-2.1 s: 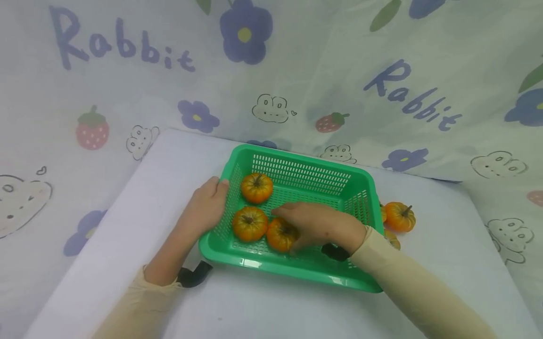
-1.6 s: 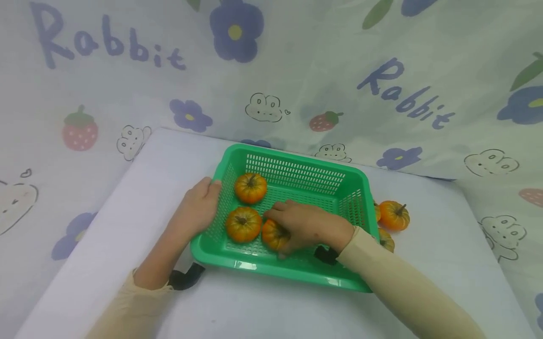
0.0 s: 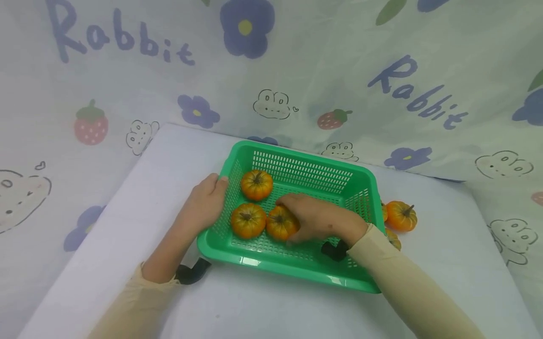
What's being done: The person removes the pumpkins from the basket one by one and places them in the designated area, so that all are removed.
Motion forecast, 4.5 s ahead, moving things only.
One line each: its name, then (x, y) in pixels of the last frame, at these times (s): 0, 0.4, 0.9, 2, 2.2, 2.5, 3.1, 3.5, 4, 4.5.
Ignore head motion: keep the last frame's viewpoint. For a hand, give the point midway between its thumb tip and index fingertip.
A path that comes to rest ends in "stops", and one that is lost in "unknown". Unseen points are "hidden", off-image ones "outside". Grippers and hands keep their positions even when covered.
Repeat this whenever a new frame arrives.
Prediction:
small orange pumpkin: (283, 224) (283, 220) (283, 215) (292, 206) (303, 207) (324, 215) (394, 232) (429, 240) (430, 242) (423, 245)
right hand: (275, 226) (275, 224) (276, 216) (287, 206) (298, 208) (320, 216) (391, 232) (429, 238) (430, 241) (424, 245)

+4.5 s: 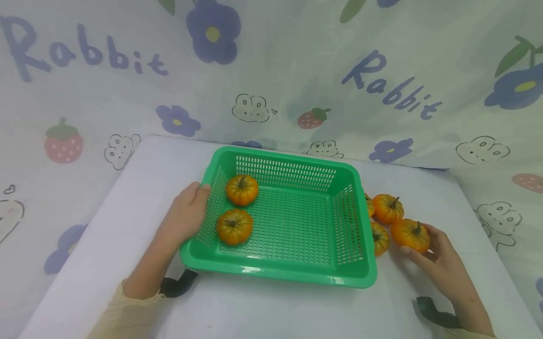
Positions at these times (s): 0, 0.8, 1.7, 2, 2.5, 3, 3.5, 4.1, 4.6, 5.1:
small orange pumpkin: (410, 236) (400, 237) stops
right hand: (412, 236) (402, 238) (400, 240) (400, 240) (404, 239) (409, 231) (379, 205) (310, 197) (244, 212) (221, 224)

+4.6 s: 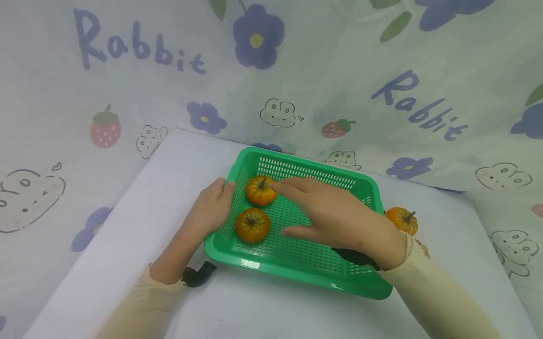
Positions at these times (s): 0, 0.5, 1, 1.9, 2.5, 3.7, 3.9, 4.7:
small orange pumpkin: (253, 226) (253, 226) (250, 229) (251, 227) (251, 229) (249, 236) (251, 237) (295, 245)
right hand: (271, 213) (243, 222) (242, 230) (242, 230) (246, 231) (244, 237) (246, 239) (288, 247)

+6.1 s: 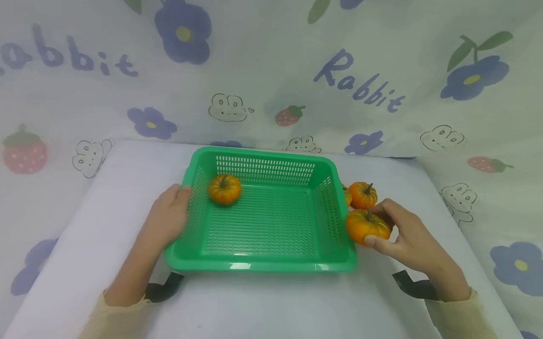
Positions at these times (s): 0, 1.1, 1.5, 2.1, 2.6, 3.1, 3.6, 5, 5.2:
small orange pumpkin: (367, 227) (384, 226) (406, 226) (414, 212) (405, 200) (398, 193) (394, 194) (389, 199) (389, 199)
right hand: (365, 230) (383, 229) (404, 227) (414, 213) (406, 201) (400, 195) stops

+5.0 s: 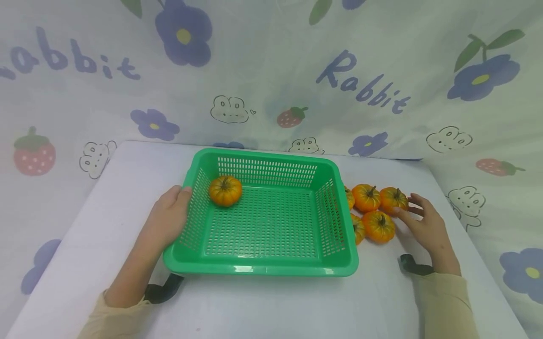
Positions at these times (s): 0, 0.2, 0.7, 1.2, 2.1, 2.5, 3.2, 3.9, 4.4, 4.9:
right hand: (402, 201) (405, 198) (399, 193) (373, 191) (307, 194) (281, 196) (247, 205) (227, 199) (223, 193) (223, 195)

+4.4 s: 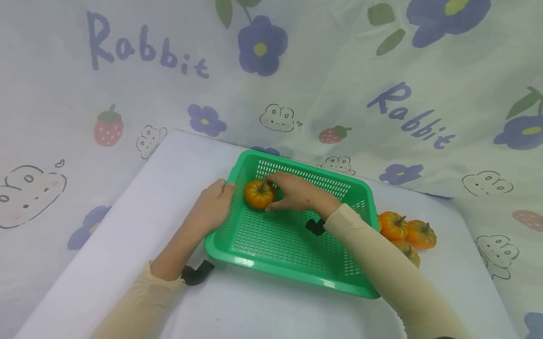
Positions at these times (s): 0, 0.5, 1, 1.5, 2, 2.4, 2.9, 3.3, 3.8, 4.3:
small orange pumpkin: (259, 194) (260, 195) (259, 195) (259, 195) (259, 196) (265, 192) (291, 197) (322, 207) (380, 219) (429, 238)
right hand: (260, 194) (259, 195) (259, 196) (260, 196) (259, 198) (266, 196) (291, 201) (325, 210) (384, 224) (434, 246)

